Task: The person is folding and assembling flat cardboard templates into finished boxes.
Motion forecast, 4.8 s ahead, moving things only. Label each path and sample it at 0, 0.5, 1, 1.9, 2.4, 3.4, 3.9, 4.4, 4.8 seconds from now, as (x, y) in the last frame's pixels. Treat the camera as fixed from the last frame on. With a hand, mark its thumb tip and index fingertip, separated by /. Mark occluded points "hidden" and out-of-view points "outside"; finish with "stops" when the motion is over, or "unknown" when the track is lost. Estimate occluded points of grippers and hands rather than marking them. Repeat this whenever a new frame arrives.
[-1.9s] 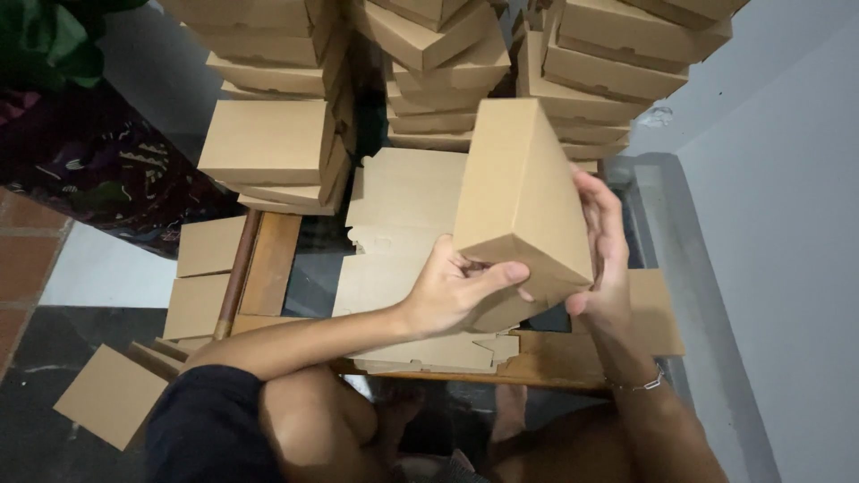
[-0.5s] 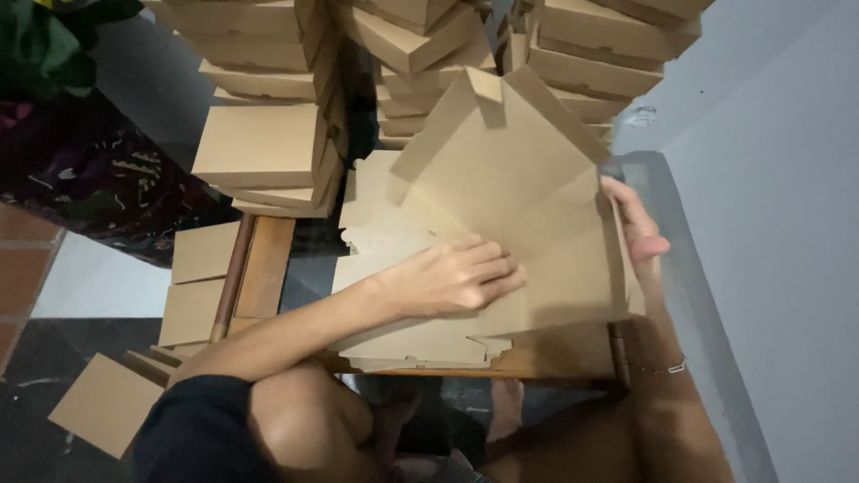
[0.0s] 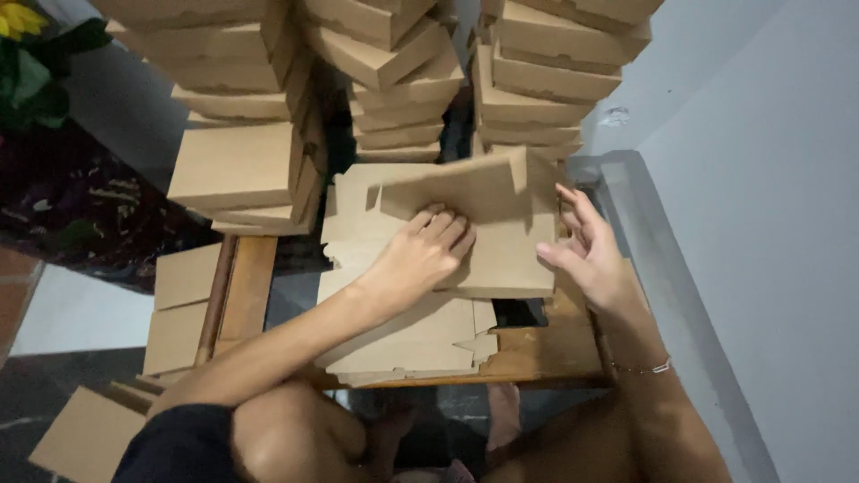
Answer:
partly folded brown cardboard box: (476, 221) (495, 200) (487, 175) (449, 224) (477, 217) (487, 196) (454, 243) (457, 240) (461, 237)
left hand: (454, 246)/(468, 236) (429, 257)/(490, 210) (548, 195)/(514, 214) (496, 252)/(497, 269) (487, 264)/(506, 246) (492, 250)/(498, 235) (485, 237)/(490, 218) (486, 232)/(485, 217) (487, 229)/(491, 218)
right hand: (538, 250)/(557, 187) (558, 216)/(566, 175) (538, 216)/(546, 191) (516, 230)/(505, 214) (527, 218)/(541, 220) (528, 209)/(527, 226) (483, 239)/(489, 230) (486, 235)/(494, 225) (488, 230)/(494, 226)

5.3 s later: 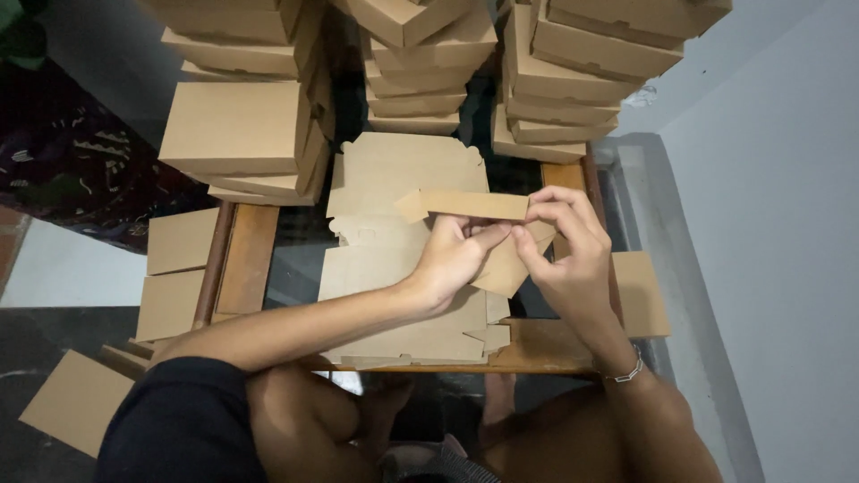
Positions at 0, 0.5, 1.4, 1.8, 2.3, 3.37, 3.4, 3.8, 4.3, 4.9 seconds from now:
right hand: (518, 224)/(526, 220) (525, 224)/(529, 224) (517, 224)/(519, 211) (525, 215)/(518, 207) (542, 206)/(528, 190) (529, 223)/(534, 193) (528, 223)/(534, 193) (535, 214)/(535, 195) (526, 221)/(531, 199) (520, 219)/(521, 195)

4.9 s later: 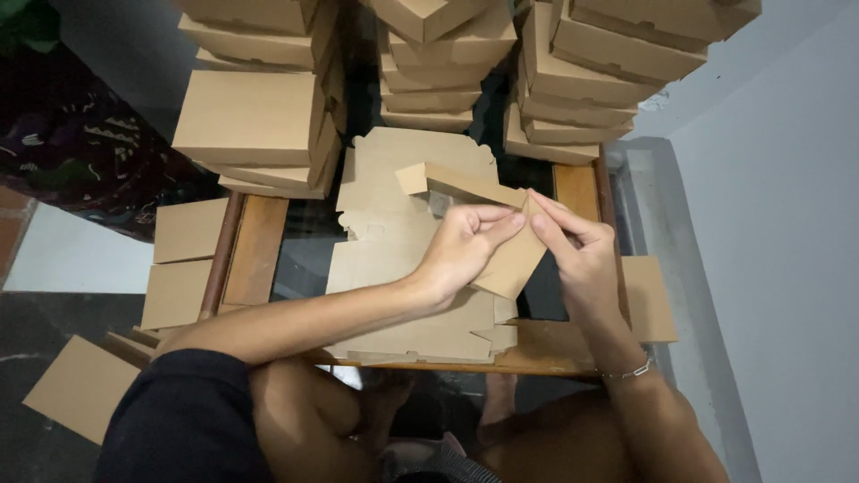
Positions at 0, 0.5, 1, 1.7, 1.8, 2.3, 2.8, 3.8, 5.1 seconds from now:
partly folded brown cardboard box: (486, 221) (484, 230) (487, 243) (499, 218) (500, 226) (510, 242) (526, 167) (508, 200) (493, 210)
left hand: (524, 213)/(534, 210) (523, 219)/(531, 221) (519, 241)/(533, 227) (512, 231)/(526, 215) (508, 230)/(520, 210) (478, 226)/(480, 184) (455, 204)/(452, 158) (485, 289)/(425, 139) (459, 181)/(458, 155)
right hand: (533, 218)/(535, 194) (531, 223)/(532, 199) (533, 225)/(535, 211) (586, 201)/(558, 157) (590, 200)/(560, 163) (635, 235)/(558, 162) (574, 249)/(655, 153) (465, 294)/(574, 242) (551, 203)/(569, 176)

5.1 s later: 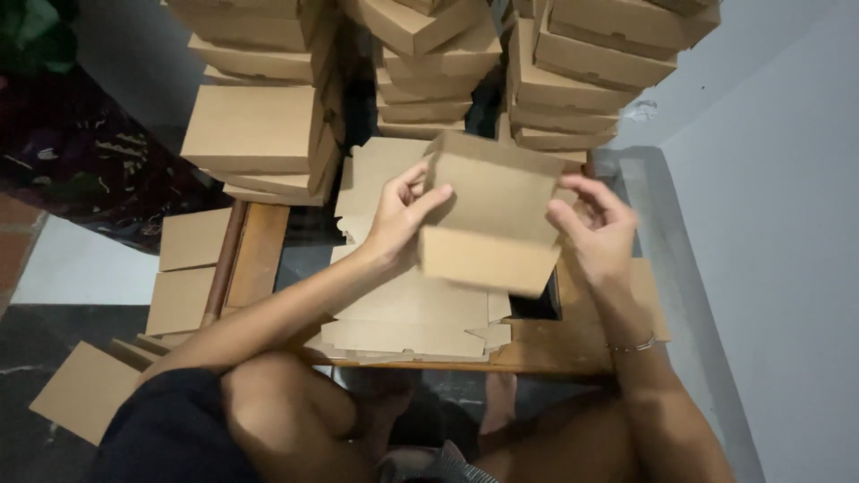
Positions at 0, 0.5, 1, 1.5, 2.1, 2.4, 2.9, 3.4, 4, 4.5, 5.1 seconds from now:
partly folded brown cardboard box: (493, 215) (479, 228) (473, 196) (464, 201) (459, 203) (458, 197) (480, 227) (497, 312) (507, 307) (503, 312) (503, 322)
left hand: (459, 187)/(458, 163) (489, 297)/(478, 261) (516, 153)/(523, 158) (494, 204)/(494, 197) (490, 211)/(489, 213) (487, 210)/(484, 213) (511, 245)/(513, 234) (481, 264)/(488, 201) (467, 228)/(487, 221) (466, 233)/(491, 222) (482, 217)/(502, 221)
right hand: (547, 208)/(564, 182) (555, 183)/(565, 176) (521, 188)/(542, 165) (516, 220)/(527, 206) (511, 228)/(521, 214) (517, 223)/(528, 209) (544, 209)/(561, 232) (496, 248)/(490, 224) (540, 217)/(512, 233) (511, 267)/(497, 257) (511, 275)/(498, 264)

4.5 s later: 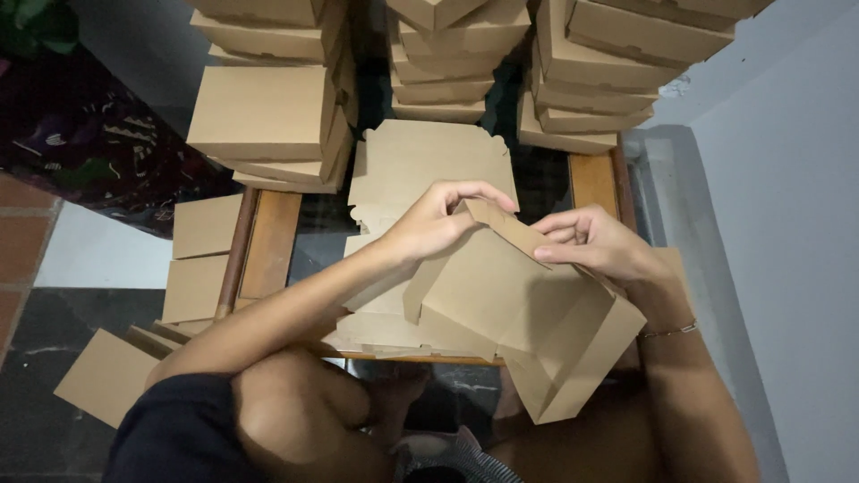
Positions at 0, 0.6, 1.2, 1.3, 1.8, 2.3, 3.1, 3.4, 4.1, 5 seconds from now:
partly folded brown cardboard box: (523, 306) (524, 317) (517, 326) (518, 325) (524, 312) (514, 337) (512, 328) (527, 293) (484, 248) (472, 241)
left hand: (485, 223)/(512, 211) (503, 207)/(524, 210) (514, 237)/(510, 241) (513, 232)/(508, 242) (511, 210)/(499, 242) (504, 235)/(476, 259) (505, 225)/(506, 213) (516, 235)/(507, 226) (533, 243)/(528, 224) (512, 199)/(513, 191)
right hand: (532, 258)/(516, 247) (532, 266)/(517, 254) (521, 241)/(526, 265) (522, 240)/(530, 269) (543, 251)/(532, 262) (509, 247)/(528, 277) (504, 280)/(515, 233) (530, 233)/(550, 202) (518, 226)/(548, 223) (537, 211)/(543, 202)

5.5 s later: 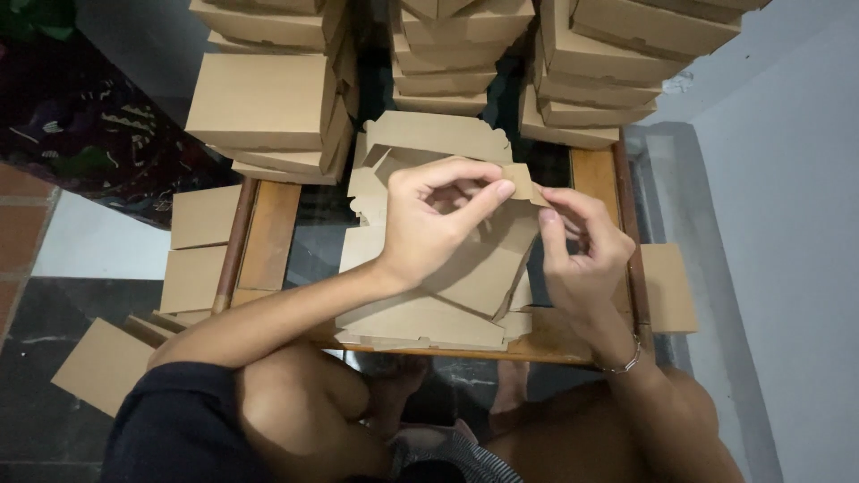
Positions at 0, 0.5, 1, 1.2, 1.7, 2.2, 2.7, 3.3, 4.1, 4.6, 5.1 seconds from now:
partly folded brown cardboard box: (472, 235) (476, 232) (459, 222) (459, 229) (458, 227) (461, 227) (461, 226) (460, 223) (450, 220) stops
left hand: (508, 186)/(508, 177) (506, 183)/(506, 173) (507, 193)/(513, 193) (506, 195)/(513, 194) (509, 199)/(512, 195) (510, 199)/(510, 194) (513, 202)/(512, 195) (515, 206)/(514, 197) (513, 204)/(509, 201) (516, 212)/(511, 198) (512, 211)/(511, 205)
right hand: (548, 206)/(550, 193) (567, 197)/(565, 188) (537, 213)/(546, 203) (540, 210)/(547, 199) (540, 208)/(538, 202) (538, 212)/(534, 205) (539, 211)/(536, 207) (541, 207)/(540, 200) (535, 209)/(535, 203) (534, 214)/(538, 204) (523, 219)/(530, 210)

